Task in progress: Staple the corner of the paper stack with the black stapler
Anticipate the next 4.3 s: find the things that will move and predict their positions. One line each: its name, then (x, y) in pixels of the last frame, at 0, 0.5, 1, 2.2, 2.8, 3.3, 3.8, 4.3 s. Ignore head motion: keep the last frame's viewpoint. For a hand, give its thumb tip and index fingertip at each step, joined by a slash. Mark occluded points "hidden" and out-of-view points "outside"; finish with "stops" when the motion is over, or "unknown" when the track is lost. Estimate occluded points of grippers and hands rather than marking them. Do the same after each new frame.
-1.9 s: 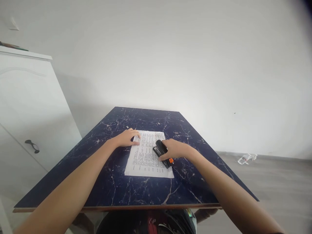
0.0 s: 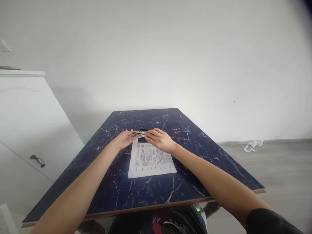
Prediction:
black stapler: (145, 135) (151, 139) stops
small strip of staples: hidden hidden hidden hidden (134, 130) (134, 135) (137, 136) (138, 138)
left hand: (134, 130)/(137, 131) (132, 123)/(133, 123) (150, 132)/(150, 129) (131, 133)/(131, 133) (134, 129)/(137, 128) (136, 131)/(138, 130) (140, 135)/(142, 132) (141, 140)/(143, 138)
right hand: (150, 140)/(143, 140) (149, 142)/(151, 139) (149, 136)/(146, 135) (174, 128)/(173, 127) (175, 129)/(170, 126) stops

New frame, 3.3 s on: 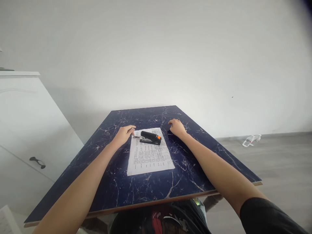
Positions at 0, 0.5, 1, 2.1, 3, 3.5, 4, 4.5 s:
left hand: (134, 129)/(137, 128) (138, 133)/(140, 131) (140, 138)/(142, 137) (138, 133)/(139, 134) (140, 139)/(141, 137) (135, 138)/(134, 137) (138, 142)/(138, 140) (137, 142)/(138, 141)
right hand: (173, 126)/(168, 125) (173, 126)/(168, 125) (172, 127)/(167, 126) (171, 127)/(166, 127) (170, 128)/(165, 127) (149, 139)/(149, 136) (151, 141)/(151, 139) (150, 141)/(151, 139)

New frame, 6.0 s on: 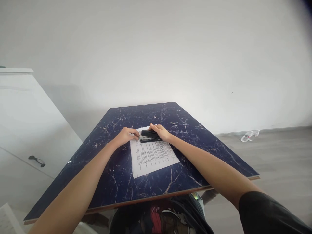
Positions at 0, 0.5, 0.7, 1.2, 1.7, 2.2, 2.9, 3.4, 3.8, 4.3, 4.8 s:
stack of printed paper: (152, 151) (152, 151) (152, 151) (153, 149) (137, 140) (134, 137) (135, 136) (134, 137) (139, 146) (157, 154) (140, 157)
black stapler: (151, 136) (150, 135) (150, 135) (151, 134) (165, 127) (161, 136) (160, 138) (160, 139) (155, 130) (163, 143) (147, 146)
left hand: (139, 138)/(139, 138) (142, 137)/(141, 134) (142, 136)/(141, 133) (140, 133)/(136, 129) (126, 125)/(125, 125) (123, 122)/(122, 122) (123, 122)/(122, 121) (123, 123)/(122, 122) (131, 129)/(130, 128) (137, 130)/(136, 124) (133, 126)/(134, 127)
right hand: (151, 124)/(148, 134) (150, 123)/(148, 133) (152, 123)/(147, 133) (149, 136)/(148, 132) (164, 130)/(162, 126) (159, 141)/(155, 137) (150, 135)/(154, 138) (150, 141)/(154, 140) (154, 134)/(155, 132) (163, 146)/(159, 139) unknown

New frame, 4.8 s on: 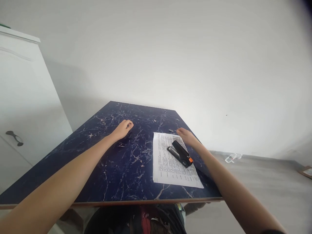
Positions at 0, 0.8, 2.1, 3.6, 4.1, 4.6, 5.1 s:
stack of printed paper: (136, 157) (113, 157) (138, 161) (141, 156) stops
black stapler: (143, 147) (121, 145) (146, 149) (143, 137) (143, 134) (143, 129) (144, 138)
left hand: (133, 125)/(133, 126) (111, 110)/(112, 111) (135, 141)/(138, 138) (136, 143)/(138, 135) (129, 117)/(132, 123) (128, 125)/(131, 123) (141, 124)/(142, 118)

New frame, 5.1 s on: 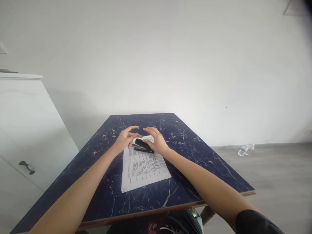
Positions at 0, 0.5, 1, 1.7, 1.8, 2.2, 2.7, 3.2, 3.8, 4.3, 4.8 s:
small strip of staples: hidden hidden hidden (118, 134) (121, 134) (129, 136) (128, 140) (130, 142) hidden hidden hidden
left hand: (139, 133)/(139, 127) (146, 139)/(147, 132) (112, 139)/(115, 135) (119, 134)/(118, 134) (119, 133)/(118, 134) (126, 137)/(129, 134) (129, 141)/(131, 138) (132, 140)/(133, 139) (134, 145)/(135, 145) (134, 143)/(134, 142) (133, 139)/(133, 136)
right hand: (143, 142)/(142, 132) (145, 142)/(139, 141) (175, 129)/(173, 129) (164, 135)/(161, 136) stops

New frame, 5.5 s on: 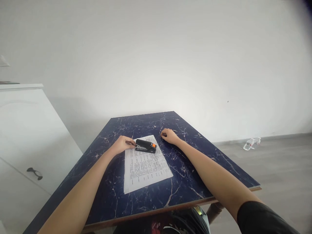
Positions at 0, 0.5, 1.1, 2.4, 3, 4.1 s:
stack of printed paper: (145, 164) (145, 164) (145, 164) (146, 162) (134, 151) (134, 146)
black stapler: (146, 146) (146, 146) (145, 146) (164, 135) (162, 144) (162, 151)
left hand: (135, 147)/(136, 146) (134, 147)/(135, 146) (134, 148)/(137, 145) (134, 143)/(132, 142) (126, 134)/(124, 134) (123, 132)/(121, 132)
right hand: (163, 136)/(161, 137) (163, 136)/(161, 138) (141, 148)/(143, 146) (162, 137)/(161, 133) (160, 149)/(158, 146) (152, 143)/(157, 147)

